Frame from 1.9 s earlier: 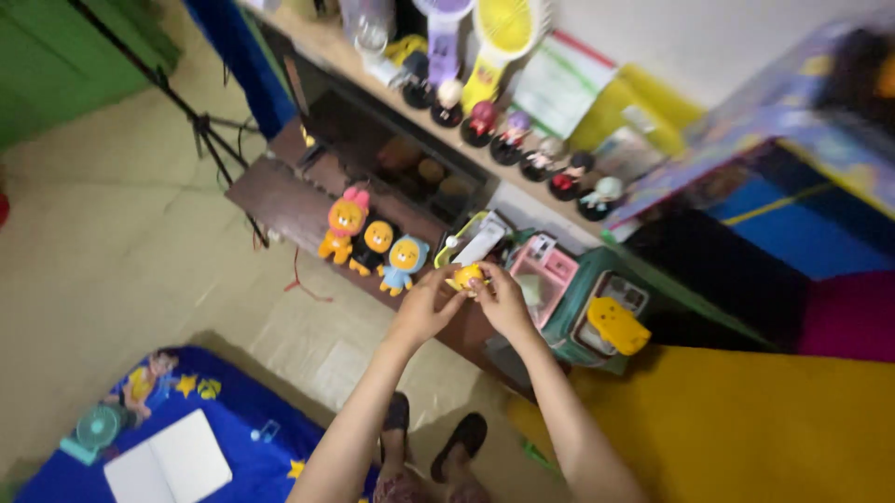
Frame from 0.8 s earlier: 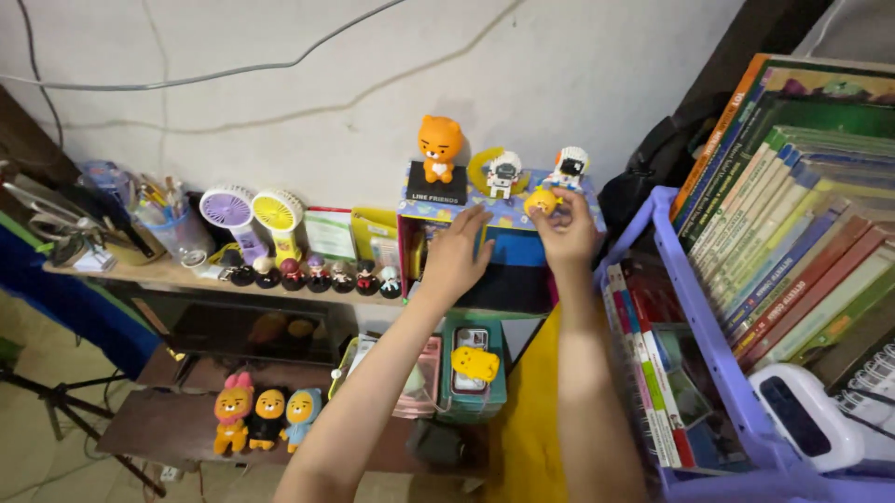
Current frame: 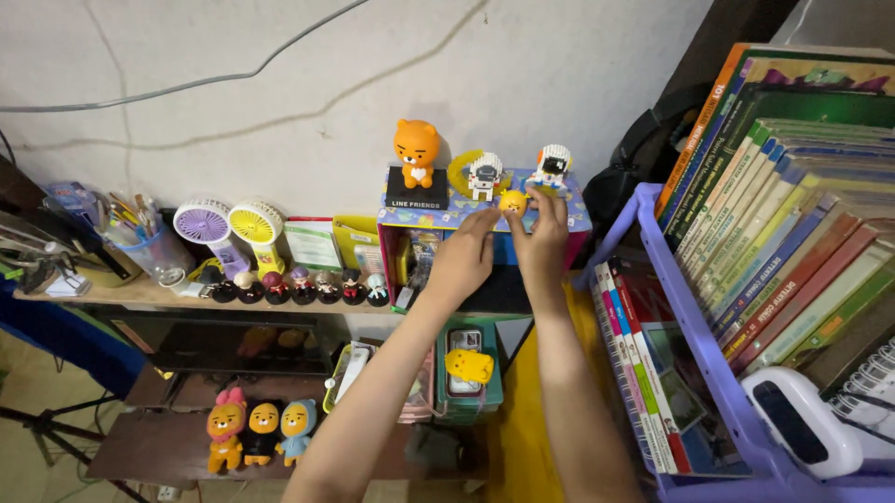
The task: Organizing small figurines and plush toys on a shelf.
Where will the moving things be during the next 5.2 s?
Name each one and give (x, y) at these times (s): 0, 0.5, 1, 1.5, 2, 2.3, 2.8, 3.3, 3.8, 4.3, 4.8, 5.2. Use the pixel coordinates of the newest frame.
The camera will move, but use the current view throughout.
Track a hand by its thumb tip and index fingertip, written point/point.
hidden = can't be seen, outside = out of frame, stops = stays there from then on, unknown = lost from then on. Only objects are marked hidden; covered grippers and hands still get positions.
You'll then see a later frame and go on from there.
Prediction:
blue-hooded lion plush: (295, 429) (295, 429) (295, 429) (295, 429) (295, 429) (295, 429) (279, 462) (249, 431) (351, 332) (460, 273) stops
left hand: (487, 238)/(496, 212) (466, 236)/(470, 215) (265, 306)/(259, 288) (151, 454)/(145, 441) (200, 492)/(199, 483) outside outside (235, 467)/(223, 451) (335, 379)/(319, 353) (443, 303)/(431, 279) (446, 285)/(445, 264) (445, 283)/(443, 273)
right hand: (507, 213)/(529, 188) (507, 209)/(532, 186) (369, 289)/(366, 278) (269, 409)/(267, 398) (277, 462)/(276, 453) (278, 463)/(291, 454) (282, 473)/(282, 476) (273, 446)/(269, 438) (357, 367)/(354, 347) (446, 297)/(453, 287) (457, 276)/(466, 269) (456, 280)/(467, 273)

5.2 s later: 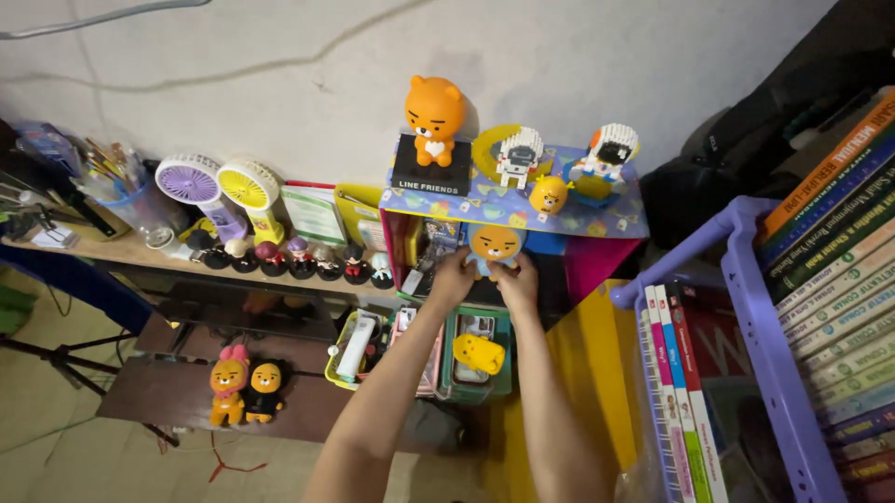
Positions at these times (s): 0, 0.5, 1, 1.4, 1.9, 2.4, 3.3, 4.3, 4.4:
pink-hooded lion plush: (228, 384) (228, 384) (228, 384) (228, 384) (228, 384) (228, 384) (207, 410) (145, 394) (191, 380)
left hand: (475, 261)/(473, 249) (470, 267)/(466, 247) (352, 307)/(359, 300) (180, 405)/(181, 393) (93, 479)/(99, 465) (141, 439)/(144, 432) (135, 455)/(136, 445) (130, 404)/(139, 372) (171, 392)/(178, 359)
right hand: (488, 261)/(500, 253) (489, 263)/(505, 246) (399, 298)/(403, 297) (247, 380)/(244, 368) (202, 428)/(195, 419) (215, 394)/(209, 389) (208, 385)/(214, 378) (181, 349)/(185, 340) (232, 338)/(235, 324)

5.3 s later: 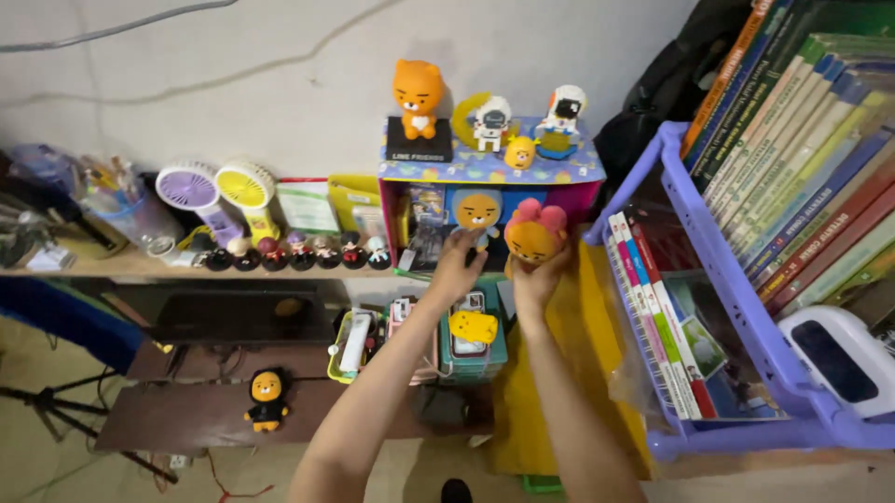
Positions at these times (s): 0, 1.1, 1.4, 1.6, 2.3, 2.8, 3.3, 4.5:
pink-hooded lion plush: (534, 238) (523, 221) (519, 219) (521, 222) (517, 227) (519, 230) (528, 222) (528, 222)
left hand: (484, 255)/(478, 228) (471, 236)/(455, 223) (479, 236)/(467, 228) (476, 243)/(462, 235) (469, 238)/(457, 231) (475, 238)/(463, 229) (437, 257)/(425, 243) (230, 441)/(229, 434)
right hand: (510, 251)/(558, 233) (521, 226)/(540, 222) (522, 229)/(542, 221) (523, 227)/(544, 222) (519, 231)/(542, 227) (520, 234)/(545, 228) (461, 260)/(469, 250) (293, 424)/(292, 413)

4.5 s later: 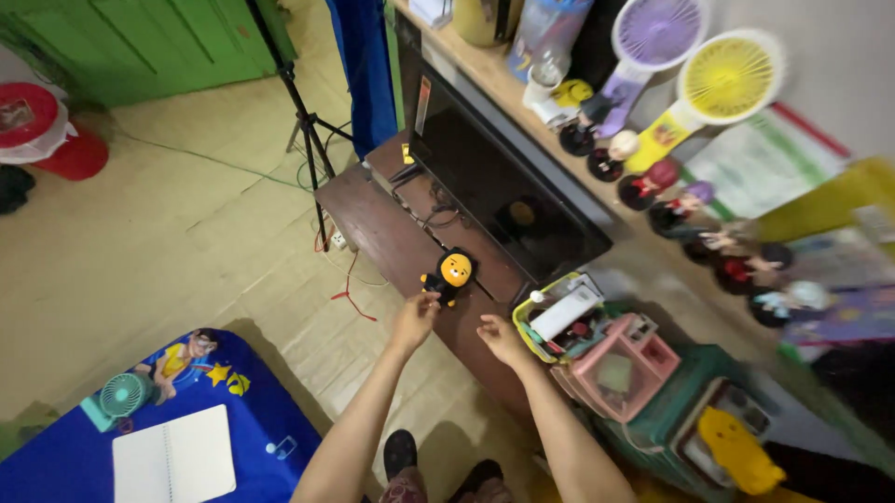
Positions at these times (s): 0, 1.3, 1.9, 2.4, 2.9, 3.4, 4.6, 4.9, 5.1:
black-hooded lion plush: (450, 275) (464, 306) (739, 334) outside outside outside outside stops
left hand: (437, 301)/(437, 293) (464, 322)/(454, 291) (757, 396)/(756, 313) (867, 414)/(885, 367) outside outside (805, 407)/(826, 388) (624, 364)/(600, 361) (542, 353)/(541, 355)
right hand: (477, 328)/(481, 315) (480, 331)/(483, 322) (735, 376)/(748, 360) outside outside outside (865, 431)/(866, 420) (690, 420)/(684, 423) (631, 419)/(632, 411)

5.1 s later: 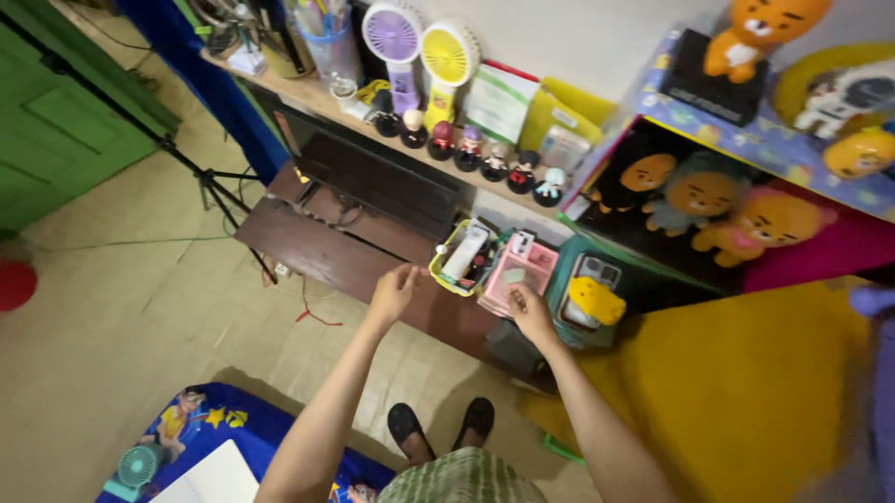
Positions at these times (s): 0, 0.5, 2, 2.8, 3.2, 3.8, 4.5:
dark gray cloth: (512, 347) (512, 347) (453, 326) (581, 284) (588, 296) (584, 292) (545, 232)
pale-blue-haired mini figurine: (550, 186) (550, 186) (550, 186) (550, 186) (552, 168) (542, 170) (485, 217)
left hand: (419, 269)/(423, 272) (389, 294)/(395, 289) (438, 311)/(421, 285) (562, 178)/(573, 152) (555, 175)/(557, 146) (561, 179)/(557, 152) (490, 228)/(490, 206)
right hand: (507, 295)/(508, 289) (488, 301)/(489, 298) (450, 314)/(457, 300) (577, 272)/(576, 260) (581, 280)/(587, 266) (578, 278)/(582, 261) (549, 219)/(575, 178)

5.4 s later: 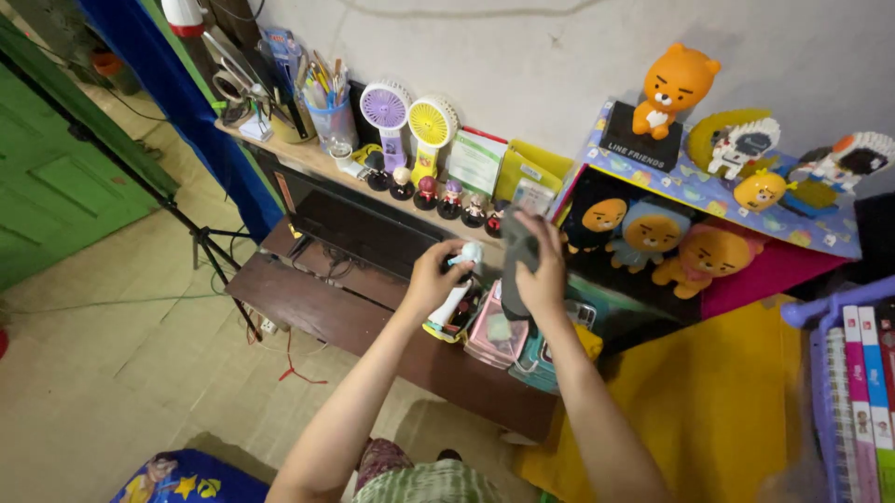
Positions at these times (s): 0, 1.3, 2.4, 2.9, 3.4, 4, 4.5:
dark gray cloth: (517, 263) (482, 294) (513, 281) (502, 294) (484, 297) (454, 298) (481, 324)
pale-blue-haired mini figurine: (467, 260) (444, 247) (451, 258) (449, 259) (435, 245) (420, 255) (425, 265)
left hand: (470, 266)/(465, 247) (443, 240)/(443, 227) (456, 255)/(456, 246) (455, 255)/(449, 248) (405, 245)/(430, 242) (430, 255)/(435, 261) (433, 269)/(432, 263)
right hand: (517, 254)/(515, 219) (495, 298)/(464, 272) (485, 286)/(467, 261) (471, 296)/(452, 281) (479, 276)/(489, 244) (457, 296)/(451, 256) (459, 292)/(460, 281)

